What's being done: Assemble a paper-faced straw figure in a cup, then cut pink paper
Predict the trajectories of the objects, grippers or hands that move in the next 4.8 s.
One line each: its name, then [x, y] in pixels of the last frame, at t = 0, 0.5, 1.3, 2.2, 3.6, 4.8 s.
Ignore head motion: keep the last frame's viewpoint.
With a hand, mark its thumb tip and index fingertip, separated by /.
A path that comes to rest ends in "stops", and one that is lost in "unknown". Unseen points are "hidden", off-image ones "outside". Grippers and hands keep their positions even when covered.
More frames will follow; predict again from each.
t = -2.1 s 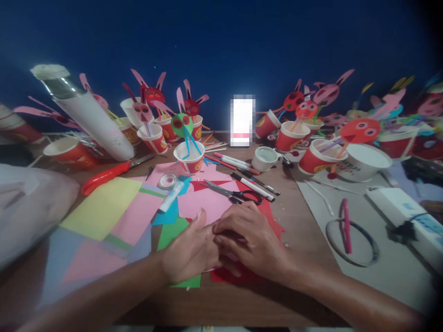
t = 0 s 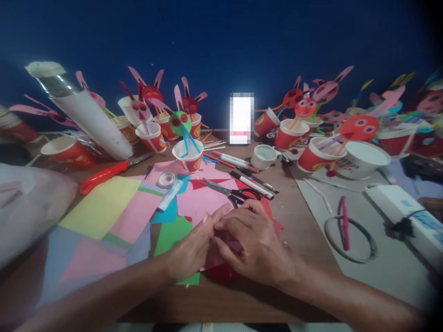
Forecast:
left hand: [213, 211]/[239, 204] [204, 207]/[232, 203] [207, 203]/[236, 205] [213, 217]/[213, 226] [156, 234]/[169, 235] [197, 211]/[190, 224]
right hand: [217, 236]/[220, 234] [219, 236]/[217, 234] [229, 214]/[227, 223] [222, 220]/[222, 229] [228, 212]/[223, 214] [235, 199]/[234, 195]

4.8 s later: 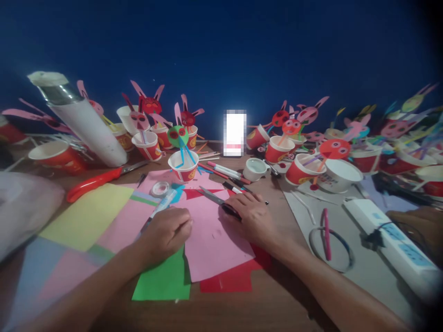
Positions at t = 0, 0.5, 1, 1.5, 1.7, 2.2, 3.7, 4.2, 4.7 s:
black-handled scissors: [223, 204] [231, 198] [233, 200] [236, 200] [234, 199] [229, 201] [222, 207] stops
left hand: [190, 222]/[183, 235] [195, 227]/[197, 228] [222, 275]/[224, 258] [225, 298]/[225, 264] [226, 303]/[225, 264] [228, 306]/[225, 263] [220, 269]/[223, 258] [216, 267]/[220, 260] [218, 271]/[220, 260]
right hand: [227, 210]/[227, 206] [239, 206]/[239, 201] [237, 205]/[239, 204] [242, 205]/[244, 205] [241, 205]/[244, 205] [239, 208]/[240, 208] [243, 195]/[245, 194] stops

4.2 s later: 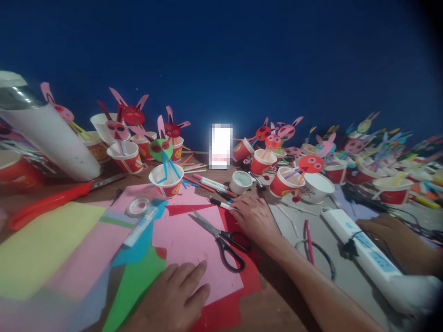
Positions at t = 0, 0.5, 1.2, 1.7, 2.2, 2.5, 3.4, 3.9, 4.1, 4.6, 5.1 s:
white marker with black end: [227, 207] [227, 205] [213, 241] [204, 264] [211, 269] [208, 270] [231, 202] [235, 250] [234, 249] [225, 270] [223, 271]
black marker cap: [215, 201] [215, 200] [195, 244] [185, 271] [193, 282] [188, 287] [185, 304] [193, 301] [194, 300] [191, 293] [192, 296]
left hand: [201, 300]/[206, 289] [204, 305]/[207, 290] [183, 268]/[181, 277] [193, 271]/[183, 264] [193, 282]/[180, 300] [196, 283]/[186, 296] [191, 303]/[196, 302] [199, 303]/[198, 295] [200, 298]/[196, 296] [198, 289]/[195, 293] [198, 293]/[196, 293]
right hand: [232, 209]/[234, 209] [232, 208]/[233, 208] [214, 246]/[215, 240] [204, 271]/[208, 258] [211, 279]/[222, 258] [207, 281]/[220, 260] [233, 223]/[220, 209] [223, 239]/[222, 239] [224, 237]/[222, 241] [215, 256]/[208, 263] [214, 258]/[208, 264]

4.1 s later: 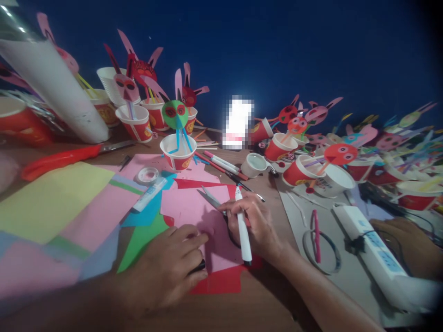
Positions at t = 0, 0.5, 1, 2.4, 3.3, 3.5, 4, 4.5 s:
white marker with black end: [243, 227] [231, 245] [228, 245] [235, 231] [234, 233] [235, 234] stops
right hand: [233, 215]/[232, 218] [222, 231]/[215, 236] [220, 233]/[213, 237] [214, 225]/[215, 230] [212, 226]/[214, 230] [213, 227]/[215, 233] [217, 227]/[217, 230] [215, 226]/[216, 229]

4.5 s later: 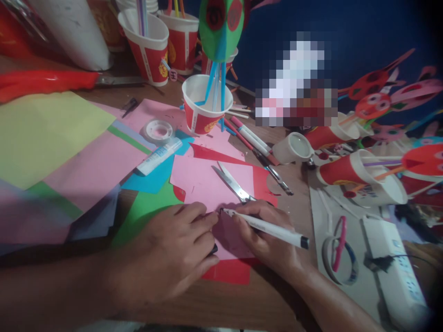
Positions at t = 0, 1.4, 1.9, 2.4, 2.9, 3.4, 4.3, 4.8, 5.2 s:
white marker with black end: [267, 228] [266, 227] [267, 227] [267, 224] [265, 225] [269, 222] [264, 223] [265, 224] [270, 219]

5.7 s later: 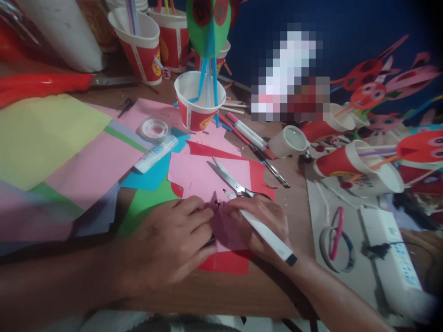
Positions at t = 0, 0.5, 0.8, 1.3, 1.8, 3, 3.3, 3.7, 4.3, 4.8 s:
white marker with black end: [264, 231] [256, 231] [263, 230] [266, 218] [263, 218] [263, 217] [261, 219] stops
right hand: [234, 212]/[227, 209] [231, 217]/[225, 206] [235, 213]/[228, 205] [238, 207]/[235, 213] [236, 207]/[233, 212] [234, 207]/[232, 213] [233, 208]/[230, 215] [231, 208]/[228, 212] stops

